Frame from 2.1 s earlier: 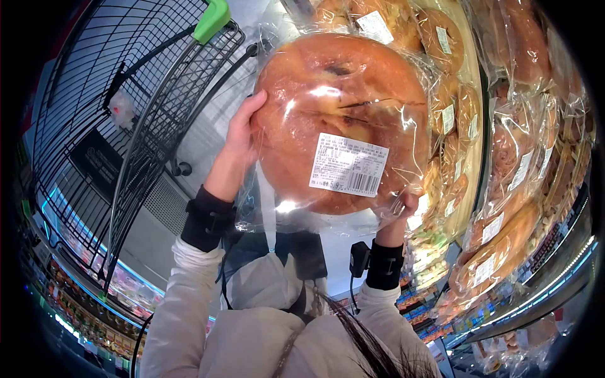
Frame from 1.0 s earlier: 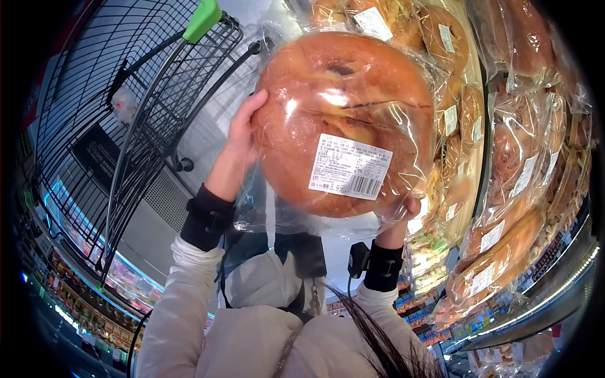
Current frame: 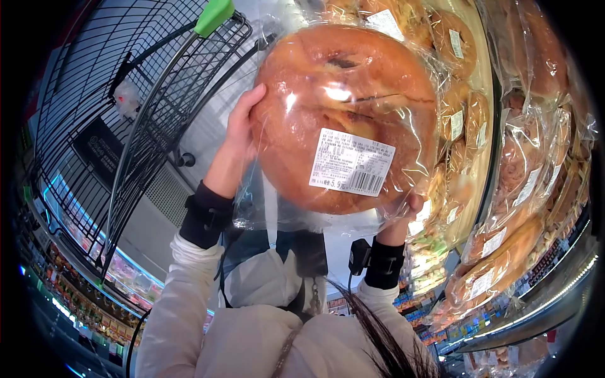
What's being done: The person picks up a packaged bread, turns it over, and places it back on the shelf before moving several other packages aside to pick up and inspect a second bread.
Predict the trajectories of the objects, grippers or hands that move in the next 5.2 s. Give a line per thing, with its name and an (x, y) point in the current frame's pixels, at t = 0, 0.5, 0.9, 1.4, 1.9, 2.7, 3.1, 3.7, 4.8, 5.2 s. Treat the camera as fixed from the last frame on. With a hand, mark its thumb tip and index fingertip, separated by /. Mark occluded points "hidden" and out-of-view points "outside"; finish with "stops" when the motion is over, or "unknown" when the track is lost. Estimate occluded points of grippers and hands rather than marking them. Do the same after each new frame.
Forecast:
round bagged bread with a dark spot: (345, 120) (344, 117) (340, 109) (333, 91) (325, 74) (320, 70) (333, 71) (332, 75) (333, 78) (331, 80)
right hand: (418, 204)/(394, 169) (416, 199)/(390, 164) (414, 196)/(390, 161) (413, 181)/(384, 138) (411, 167)/(378, 118) (402, 169)/(374, 116) (403, 173)/(386, 122) (403, 176)/(383, 130) (413, 177)/(389, 134) (410, 179)/(388, 137)

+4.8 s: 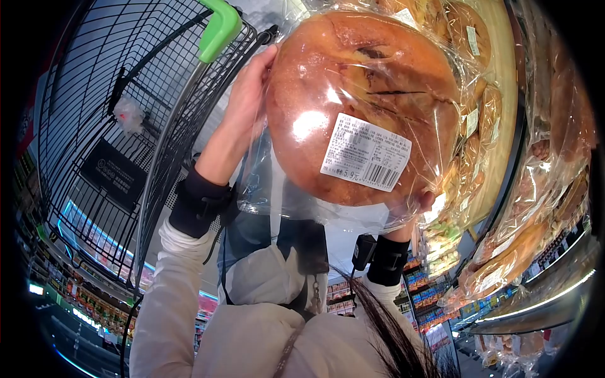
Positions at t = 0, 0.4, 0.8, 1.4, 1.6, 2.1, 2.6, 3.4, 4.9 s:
right hand: (436, 200)/(415, 157) (433, 201)/(413, 158) (433, 208)/(412, 155) (433, 206)/(409, 155) (430, 204)/(407, 154) (430, 206)/(410, 154) (432, 203)/(405, 156) (430, 204)/(410, 158) (411, 173)/(397, 143)

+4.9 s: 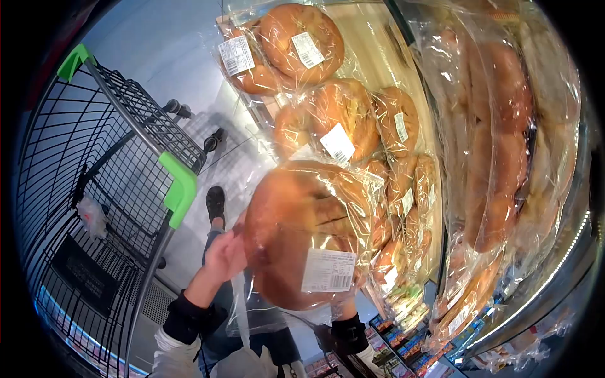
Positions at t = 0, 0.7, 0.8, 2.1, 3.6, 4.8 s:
round bagged bread with a dark spot: (307, 234) (392, 67) (389, 65) (363, 63) stops
left hand: (232, 230)/(261, 211) (243, 204)/(260, 195) (241, 200)/(257, 191) (238, 195)/(252, 188) (225, 194)/(236, 187) (289, 152)/(265, 145)
right hand: (356, 275)/(340, 254) (400, 86)/(400, 80) (392, 78)/(393, 74) (287, 81)/(274, 79) (331, 186)/(316, 181) (337, 185)/(330, 181)

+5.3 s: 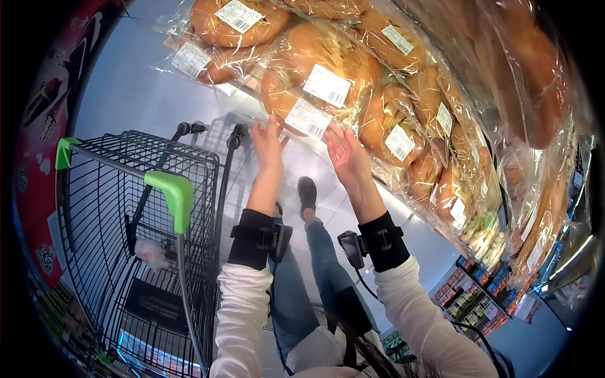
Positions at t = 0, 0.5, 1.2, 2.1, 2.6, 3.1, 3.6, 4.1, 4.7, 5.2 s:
round bagged bread with a dark spot: (324, 6) (324, 6) (324, 6) (324, 6) (324, 6) (324, 6) (324, 6) (359, 58) (393, 184) (371, 236)
shopping cart with green corners: (144, 253) (144, 253) (144, 253) (144, 253) (145, 266) (145, 255) (142, 249) (141, 250) (147, 257) (147, 257)
left hand: (272, 117)/(261, 122) (281, 171)/(274, 164) (355, 367)/(400, 337) unknown
right hand: (352, 134)/(344, 133) (391, 183)/(380, 182) (387, 190)/(377, 187) (372, 248)/(359, 244) (377, 256)/(363, 251) (362, 68)/(353, 68) (368, 34)/(363, 33) (450, 109)/(433, 83) (427, 269)/(429, 272) (418, 265)/(410, 259)

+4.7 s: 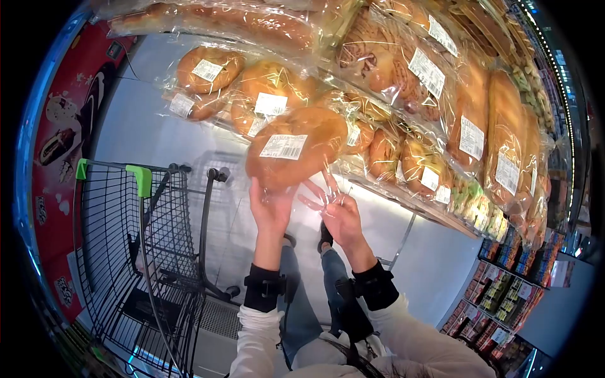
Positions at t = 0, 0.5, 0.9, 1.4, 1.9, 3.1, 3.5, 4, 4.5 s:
round bagged bread with a dark spot: (296, 148) (298, 201) (281, 212) (275, 222) (299, 214) (355, 117) (347, 118) stops
round bagged bread with dark slits: (352, 130) (352, 130) (352, 130) (351, 132) (388, 171) (435, 187) (435, 189) (401, 225) (289, 196)
left hand: (253, 180)/(268, 163) (279, 244)/(282, 222) (251, 263)/(258, 240) (245, 264)/(250, 245) (265, 248)/(275, 230) (333, 135)/(318, 137) (359, 178)/(356, 179) (356, 226)/(371, 219) (228, 198)/(250, 188)
right hand: (330, 207)/(329, 208) (365, 231)/(356, 227) (369, 167)/(352, 175) (374, 158)/(367, 166) (443, 194)/(433, 199) (486, 219)/(481, 224) (483, 223)/(476, 235) (471, 260)/(445, 255) (358, 189)/(341, 187)

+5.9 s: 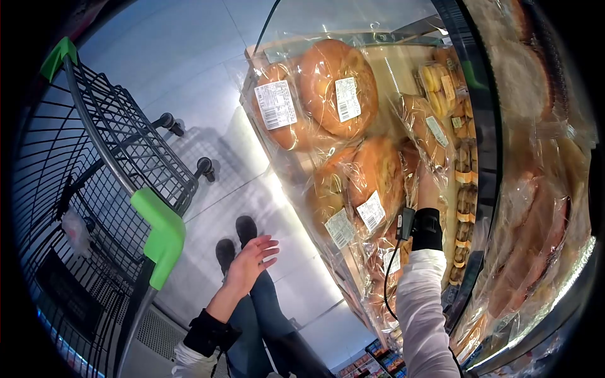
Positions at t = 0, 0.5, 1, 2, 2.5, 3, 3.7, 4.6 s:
round bagged bread with dark slits: (425, 130) (407, 110) (407, 110) (407, 110) hidden hidden hidden hidden
round glossy bagged bread: (338, 89) (338, 89) (338, 89) (335, 205) (305, 338) (330, 353) (333, 351) (341, 352)
left hand: (255, 245)/(270, 238) (258, 240)/(274, 232) (251, 250)/(265, 239) (251, 288)/(289, 274) (246, 349)/(266, 329) (311, 376)/(317, 353) (325, 282)/(310, 261) (337, 233)/(328, 221)
right hand: (426, 176)/(426, 159) (438, 142)/(434, 141) (332, 153)/(299, 164) (403, 371)/(406, 366) outside (367, 374)/(349, 359) (365, 373)/(353, 360) (363, 373)/(353, 359)

